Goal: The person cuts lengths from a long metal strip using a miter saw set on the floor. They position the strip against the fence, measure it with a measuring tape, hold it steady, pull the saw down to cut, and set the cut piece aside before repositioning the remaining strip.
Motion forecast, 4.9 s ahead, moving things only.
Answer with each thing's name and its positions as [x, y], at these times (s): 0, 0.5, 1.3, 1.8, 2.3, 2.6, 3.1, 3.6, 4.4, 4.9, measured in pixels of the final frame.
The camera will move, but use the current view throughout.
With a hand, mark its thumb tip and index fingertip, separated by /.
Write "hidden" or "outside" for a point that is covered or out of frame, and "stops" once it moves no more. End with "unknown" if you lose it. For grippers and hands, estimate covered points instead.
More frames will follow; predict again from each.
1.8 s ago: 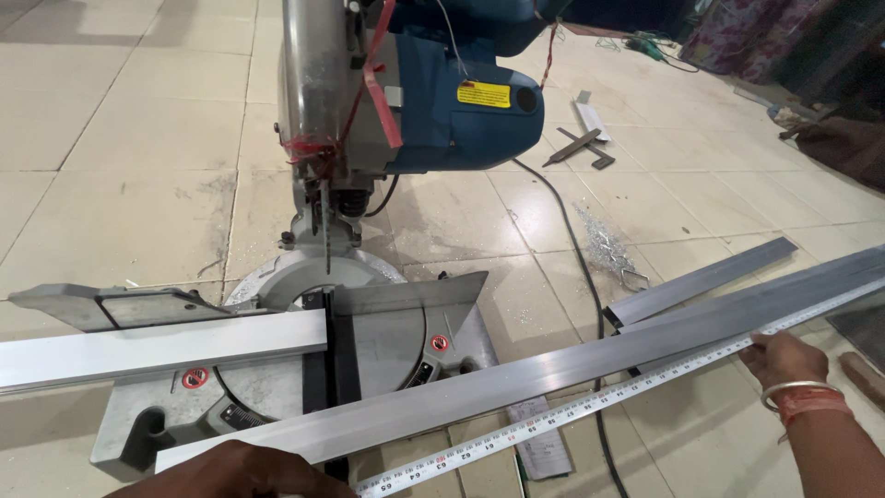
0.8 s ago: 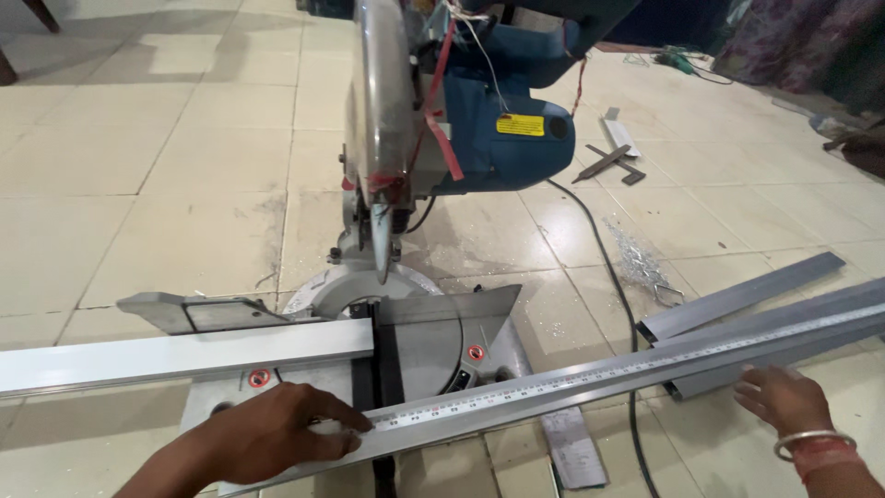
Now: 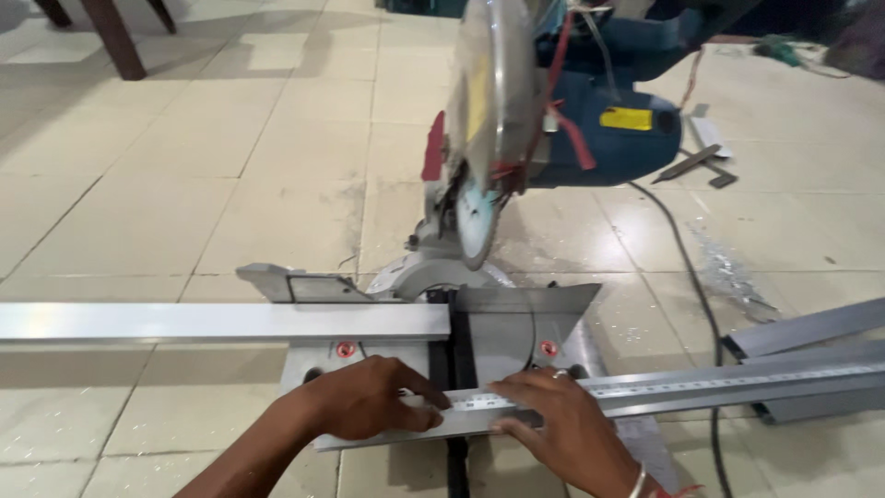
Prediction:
measuring tape with blue case: [602, 393] [489, 404] [448, 416] [447, 416] [450, 415] [449, 414] [466, 420] [486, 447] [455, 449] [422, 454]
left hand: [434, 421]/[440, 411] [432, 430]/[438, 418] [326, 438]/[322, 441] [321, 428]/[326, 422] [328, 422]/[320, 416] [330, 421]/[321, 414] [361, 446]/[357, 447] [425, 456]/[408, 486] [388, 454]/[366, 485] [403, 454]/[382, 488]
right hand: [497, 429]/[492, 383] [485, 448]/[484, 379] [526, 440]/[526, 394] [528, 436]/[527, 383] [533, 437]/[530, 388] [534, 435]/[529, 387] [576, 431]/[583, 409] [639, 434]/[662, 438] [592, 439]/[609, 449] [526, 446]/[526, 426]

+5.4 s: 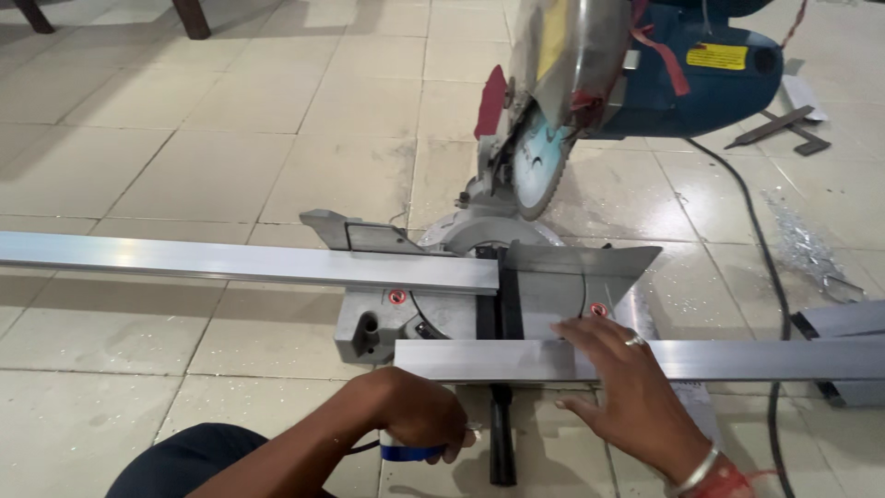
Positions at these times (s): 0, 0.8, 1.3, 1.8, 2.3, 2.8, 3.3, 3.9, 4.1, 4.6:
measuring tape with blue case: [411, 448] hidden hidden hidden hidden hidden [418, 335] hidden hidden hidden
shorter aluminium strip: [671, 360] [738, 358] [822, 365] [858, 419] outside outside outside hidden hidden hidden
long aluminium strip: [249, 263] [249, 263] [249, 263] [249, 263] [249, 263] [249, 263] [249, 263] [249, 263] [223, 245] [201, 252]
left hand: [469, 440]/[443, 465] [423, 408]/[419, 360] [463, 422]/[471, 357] [477, 455]/[492, 431] [581, 497]/[601, 464] outside/[658, 412] [459, 341]/[449, 318] [386, 309]/[383, 264] [397, 297]/[389, 254] [314, 292]/[318, 255]
right hand: [560, 405]/[558, 325] [638, 390]/[614, 328] [712, 384]/[748, 323] [798, 393]/[780, 401] outside outside [803, 470]/outside [761, 366]/[801, 363] [661, 322]/[673, 295] [531, 355]/[531, 319]

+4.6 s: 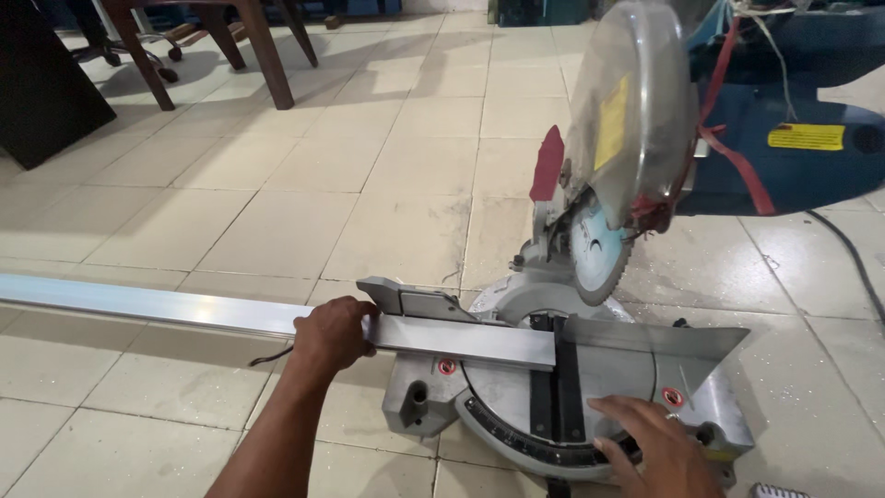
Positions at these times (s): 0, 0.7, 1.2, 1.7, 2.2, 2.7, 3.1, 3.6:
long aluminium strip: [270, 320] [380, 359] [434, 357] [470, 362] [471, 355] [443, 347] [484, 354] [484, 354]
left hand: [370, 353]/[375, 315] [481, 376]/[502, 349] [403, 370]/[412, 324] [428, 382]/[438, 338] [450, 370]/[457, 330] [509, 406]/[506, 331] outside/[602, 375] [572, 466]/[564, 413]
right hand: [597, 440]/[597, 396] [618, 425]/[626, 364] [838, 427]/[847, 385] [660, 414]/[659, 364] [689, 422]/[698, 370] [766, 407]/[749, 360] [582, 478]/[573, 441] [658, 430]/[663, 431]

